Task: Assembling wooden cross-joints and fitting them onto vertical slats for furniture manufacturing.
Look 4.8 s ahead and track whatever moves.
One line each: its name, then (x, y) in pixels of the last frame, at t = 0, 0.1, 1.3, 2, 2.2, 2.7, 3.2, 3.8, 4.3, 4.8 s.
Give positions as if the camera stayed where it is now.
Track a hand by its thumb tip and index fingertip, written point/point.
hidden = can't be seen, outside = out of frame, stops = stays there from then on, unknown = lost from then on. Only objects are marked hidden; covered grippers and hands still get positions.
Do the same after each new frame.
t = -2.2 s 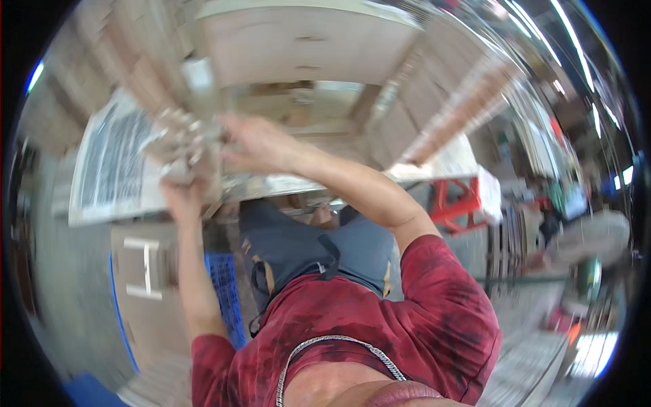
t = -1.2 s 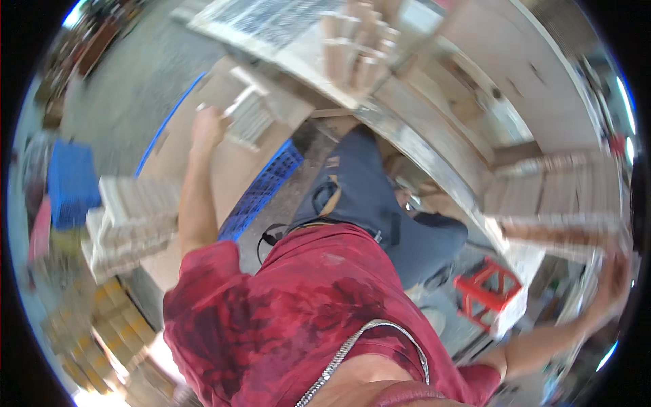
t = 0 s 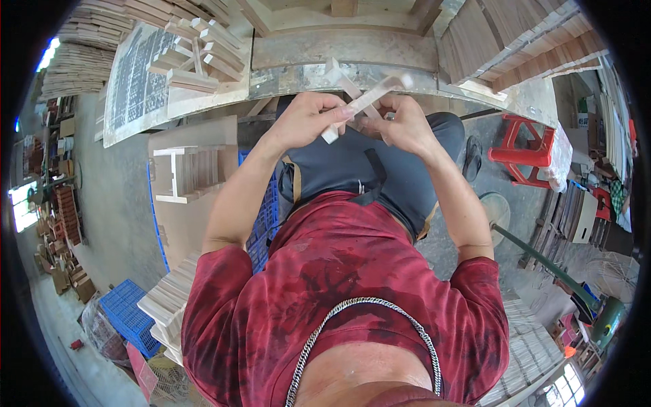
H-shaped wooden frame piece: (364, 102) (362, 101) (342, 38) outside outside outside (250, 59) (108, 82) (142, 78) (151, 74)
H-shaped wooden frame piece: (355, 95) (354, 97) (354, 47) outside outside outside (309, 43) (173, 15) (199, 34) (207, 34)
left hand: (350, 114)/(346, 122) (349, 113)/(347, 124) (334, 69)/(329, 55) outside outside/(320, 3) outside/(322, 3) (269, 39)/(281, 51) (230, 73)/(195, 72) (230, 76)/(199, 75) (236, 78)/(201, 78)
right hand: (366, 124)/(370, 116) (364, 124)/(368, 117) (369, 38)/(363, 53) (364, 0)/outside (361, 4)/outside (356, 5)/(367, 3) (389, 57)/(363, 43) outside (203, 10)/(209, 4) (210, 7)/(215, 0)

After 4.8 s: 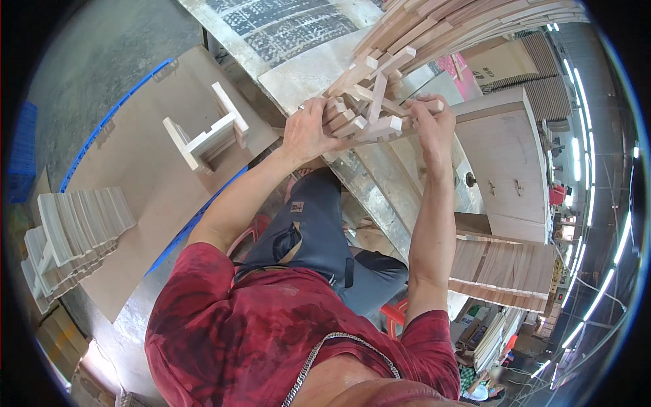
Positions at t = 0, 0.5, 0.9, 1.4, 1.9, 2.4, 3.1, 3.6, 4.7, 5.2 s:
H-shaped wooden frame piece: (377, 97) (380, 102) (375, 101) (375, 103) (379, 86) (371, 104) (368, 107) (371, 102) (372, 103) (370, 111)
H-shaped wooden frame piece: (384, 102) (384, 106) (379, 108) (387, 115) (395, 119) (377, 111) (372, 114) (375, 111) (382, 117) (379, 115)
nested bundle of wooden cross-joints: (354, 110) (354, 110) (354, 110) (354, 110) (354, 110) (354, 110) (354, 110) (354, 110) (367, 106) (366, 114)
left hand: (341, 138)/(326, 102) (342, 142)/(327, 107) (343, 146)/(325, 105) (377, 96)/(388, 74) (358, 130)/(368, 116) (368, 31)/(375, 40) (354, 53)/(364, 80) (343, 89)/(338, 79) (375, 152)/(358, 105) (356, 153)/(352, 112)
right hand: (416, 102)/(418, 99) (415, 104)/(420, 103) (407, 106)/(408, 104) (407, 110)/(407, 111) (405, 114)/(405, 117) (405, 115)/(404, 118) (402, 117)/(402, 122) (417, 106)/(416, 106) (405, 105)/(410, 101) (400, 100)/(408, 98)

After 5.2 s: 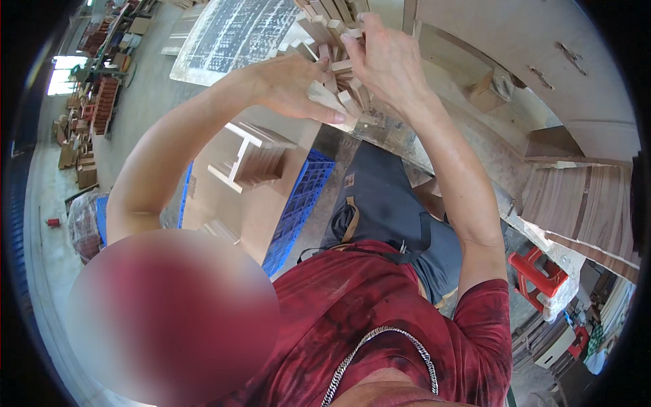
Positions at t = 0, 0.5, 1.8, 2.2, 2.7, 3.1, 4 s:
nested bundle of wooden cross-joints: (328, 76) (331, 67) (316, 77) (317, 65) (323, 57) (326, 68) (176, 35)
left hand: (335, 122)/(326, 79) (336, 123)/(332, 71) (321, 109)/(292, 96) (329, 101)/(292, 82) (336, 98)/(306, 77) (348, 109)/(307, 90) (211, 71)/(169, 64)
right hand: (345, 38)/(362, 27) (349, 46)/(364, 45) (325, 112)/(350, 69) (332, 102)/(368, 57) (330, 101)/(362, 53) (365, 124)/(388, 69) unknown

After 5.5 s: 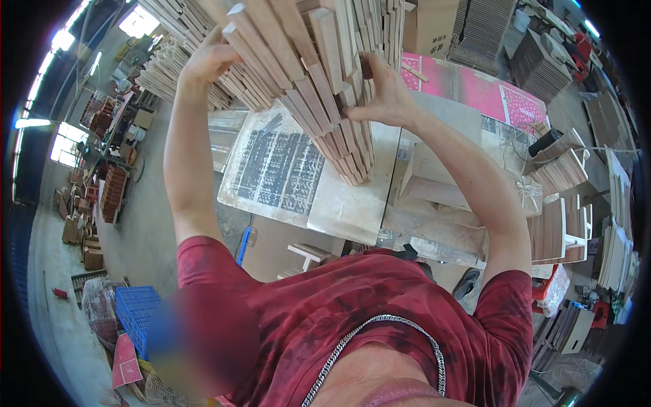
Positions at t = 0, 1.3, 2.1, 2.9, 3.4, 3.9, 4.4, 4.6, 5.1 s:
H-shaped wooden frame piece: (306, 263) (306, 263) (306, 263) (306, 263) (306, 263) (285, 281) (426, 272) (426, 265) (437, 240)
H-shaped wooden frame piece: hidden hidden hidden (577, 229) (506, 276) (429, 253) (424, 266) (427, 265) (438, 239)
left hand: (240, 58)/(257, 28) (296, 45)/(220, 25) (183, 118)/(205, 91) (351, 229)/(349, 225) (289, 271)/(277, 266) (297, 280)/(296, 277) (418, 278)/(413, 282) (422, 270)/(420, 274) (424, 251)/(426, 246)
right hand: (350, 108)/(361, 57) (297, 56)/outside (564, 131)/(550, 99) (592, 236)/(595, 226) (494, 285)/(500, 268) (429, 265)/(430, 262) (429, 277)/(427, 270) (431, 274)/(428, 270) (454, 240)/(440, 245)

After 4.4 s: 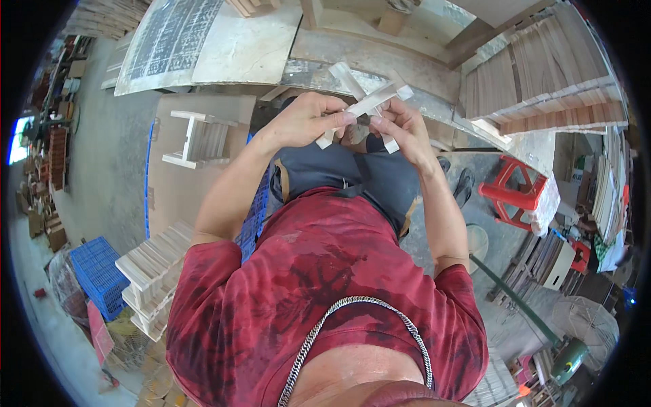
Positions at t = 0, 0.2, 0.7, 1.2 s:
H-shaped wooden frame piece: (364, 106) (365, 98) (382, 61) (390, 9)
H-shaped wooden frame piece: (362, 100) (367, 98) (383, 61) (410, 17)
left hand: (351, 116)/(343, 128) (357, 106)/(358, 118) (358, 72)/(363, 73) (384, 17)/(369, 16)
right hand: (373, 118)/(369, 109) (375, 114)/(371, 109) (412, 63)/(388, 73) (440, 20)/(423, 19)

